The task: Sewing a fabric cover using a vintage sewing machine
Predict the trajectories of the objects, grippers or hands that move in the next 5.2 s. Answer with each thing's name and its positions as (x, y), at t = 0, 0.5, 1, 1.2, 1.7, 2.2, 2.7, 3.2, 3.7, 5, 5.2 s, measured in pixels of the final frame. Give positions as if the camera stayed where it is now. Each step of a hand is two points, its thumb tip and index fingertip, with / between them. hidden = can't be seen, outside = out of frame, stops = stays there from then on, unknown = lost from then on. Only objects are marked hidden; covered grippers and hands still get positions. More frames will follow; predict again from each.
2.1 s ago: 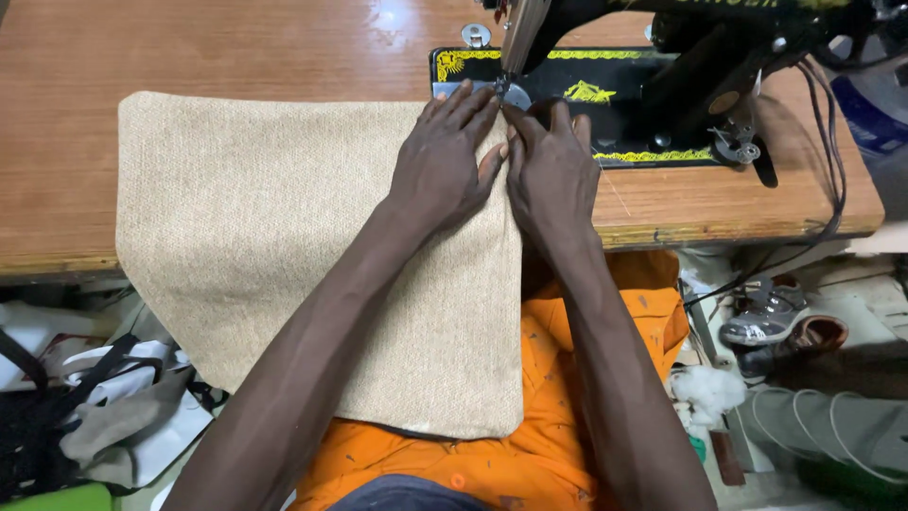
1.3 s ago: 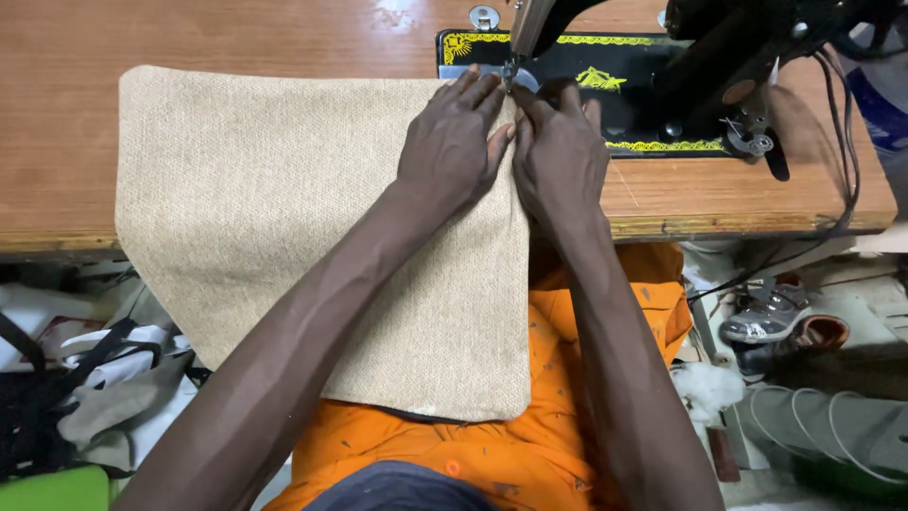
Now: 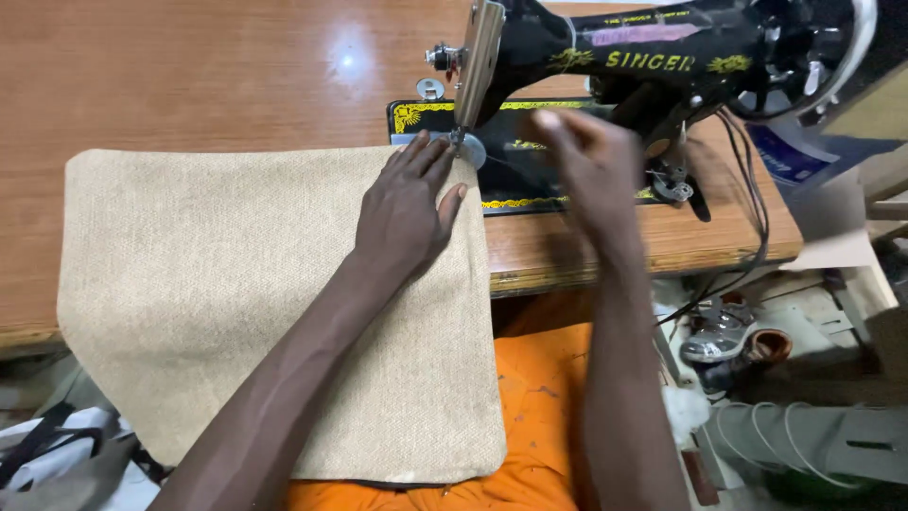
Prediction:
beige woven fabric cover: (281, 309) (292, 301) (295, 300) (290, 296) (288, 296) (288, 293) (292, 277) (294, 299) (292, 302) (283, 303) (278, 299)
sewing machine handwheel: (802, 50) (782, 53) (774, 55) (771, 55) (780, 59) stops
left hand: (467, 184)/(456, 148) (467, 182)/(455, 147) (468, 179)/(456, 141) (466, 176)/(450, 132) (460, 176)/(452, 135) (461, 176)/(449, 135) (459, 162)/(453, 126) (463, 179)/(446, 137) (460, 185)/(448, 141) (462, 196)/(444, 138) (463, 194)/(445, 137)

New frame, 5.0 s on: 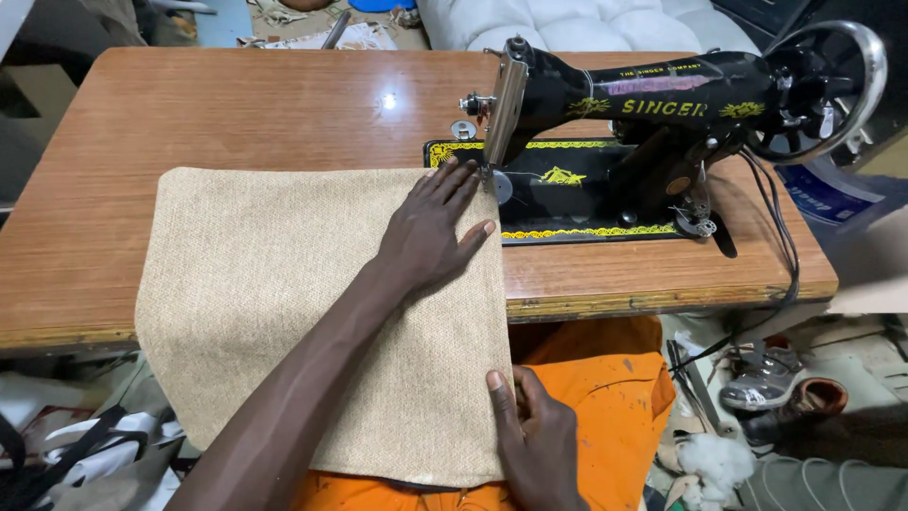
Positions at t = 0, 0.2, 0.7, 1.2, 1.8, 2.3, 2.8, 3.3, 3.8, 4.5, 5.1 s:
beige woven fabric cover: (326, 315) (322, 312) (325, 303) (319, 310) (325, 313) (326, 311) (326, 308) (326, 309) (326, 308) (327, 299) (326, 294)
left hand: (493, 224)/(478, 171) (494, 222)/(479, 170) (497, 218)/(478, 172) (496, 221)/(475, 172) (490, 222)/(474, 167) (492, 223)/(476, 167) (491, 221)/(475, 165) (490, 219)/(476, 165) (481, 213)/(475, 164) (480, 208)/(476, 162) (467, 174)/(475, 172)
right hand: (499, 374)/(493, 383) (563, 263)/(545, 283) (523, 87)/(513, 86) (542, 163)/(527, 175) (498, 359)/(490, 380) (502, 363)/(491, 386) (499, 361)/(488, 386) (499, 357)/(491, 387) (499, 353)/(491, 382) (500, 346)/(503, 337) (497, 339)/(499, 305)

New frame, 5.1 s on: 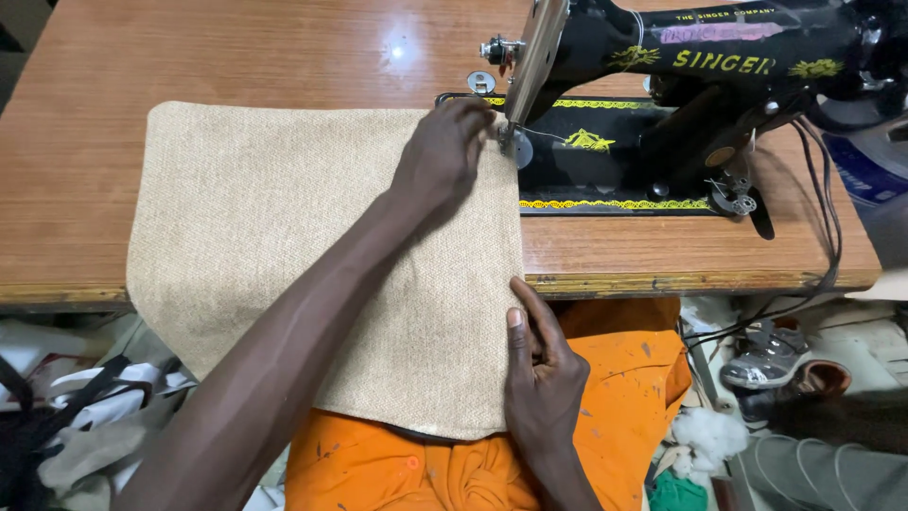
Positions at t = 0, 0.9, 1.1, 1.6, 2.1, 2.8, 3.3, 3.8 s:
beige woven fabric cover: (329, 261) (328, 242) (323, 238) (323, 235) (326, 230) (325, 220) stops
left hand: (486, 132)/(495, 130) (509, 122)/(502, 112) (505, 116)/(498, 115) (510, 114)/(494, 109) (515, 105)/(493, 102) (510, 93)/(497, 94) (510, 87)/(488, 85) (505, 85)/(498, 86)
right hand: (514, 318)/(516, 281) (511, 308)/(517, 274) (511, 303)/(514, 270) (510, 297)/(514, 263) (509, 287)/(513, 254) (510, 274)/(511, 242) (510, 266)/(511, 236) (510, 259)/(509, 230)

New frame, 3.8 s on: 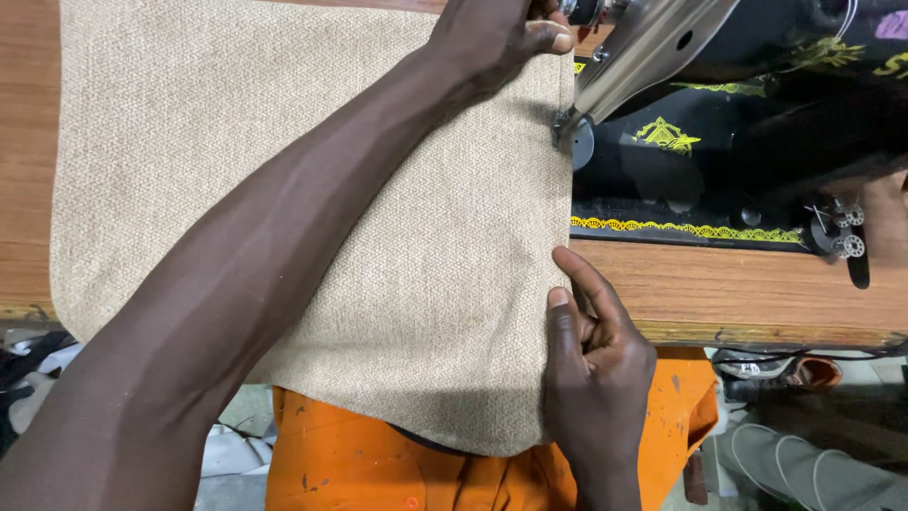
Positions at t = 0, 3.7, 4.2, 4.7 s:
beige woven fabric cover: (315, 207) (317, 152) (318, 147) (318, 129)
left hand: (572, 38)/(560, 35) outside outside outside
right hand: (558, 298)/(558, 253) (569, 277)/(570, 233) (563, 265)/(570, 223) (566, 281)/(573, 236)

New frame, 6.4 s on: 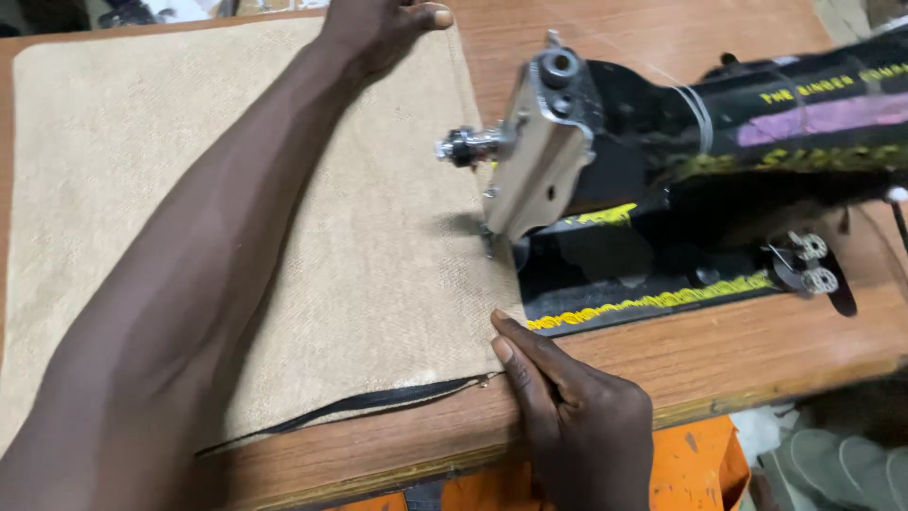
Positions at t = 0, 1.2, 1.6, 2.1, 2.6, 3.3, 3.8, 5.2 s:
beige woven fabric cover: (255, 220) (274, 206) (254, 178) (253, 191) (256, 193) (249, 198) (258, 199) (258, 191)
left hand: (460, 15)/outside outside outside outside (431, 68)/(442, 68) (497, 194)/(499, 130) (496, 192)/(496, 138) (494, 175)/(488, 103)
right hand: (511, 351)/(504, 320) (502, 315)/(497, 288) (496, 322)/(491, 282) (514, 321)/(513, 288) (517, 333)/(513, 300) (513, 331)/(511, 302) (515, 330)/(513, 292) (510, 323)/(508, 280)

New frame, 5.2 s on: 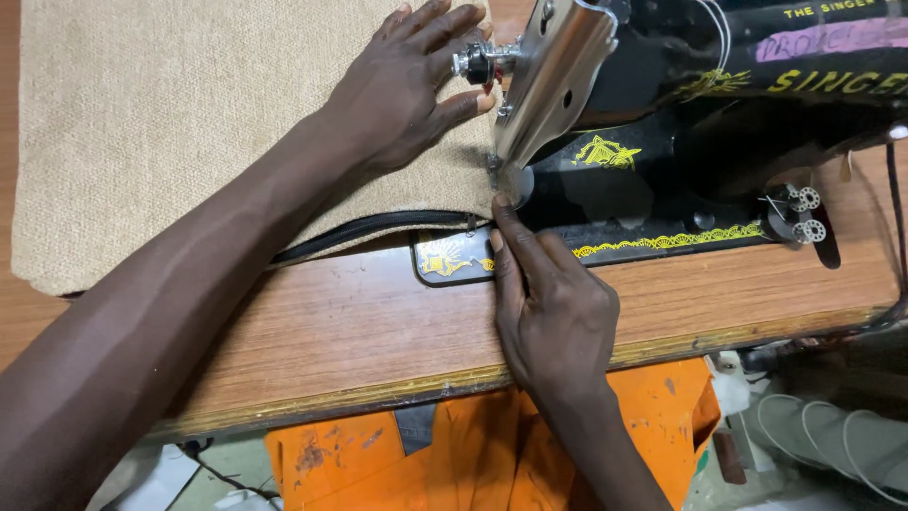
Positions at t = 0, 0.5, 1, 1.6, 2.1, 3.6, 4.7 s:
beige woven fabric cover: (255, 92) (250, 99) (249, 90) (242, 74) (254, 89) (246, 92) (247, 69)
left hand: (491, 100)/(489, 26) (494, 95)/(491, 26) (492, 89)/(496, 21) (495, 91)/(494, 26) (497, 198)/(511, 112) (490, 238)/(505, 121) (492, 194)/(495, 89)
right hand: (497, 241)/(498, 199) (497, 237)/(498, 195) (502, 248)/(504, 207) (854, 161)/(810, 186) outside/(882, 166) (507, 222)/(500, 203) (511, 221)/(501, 212)

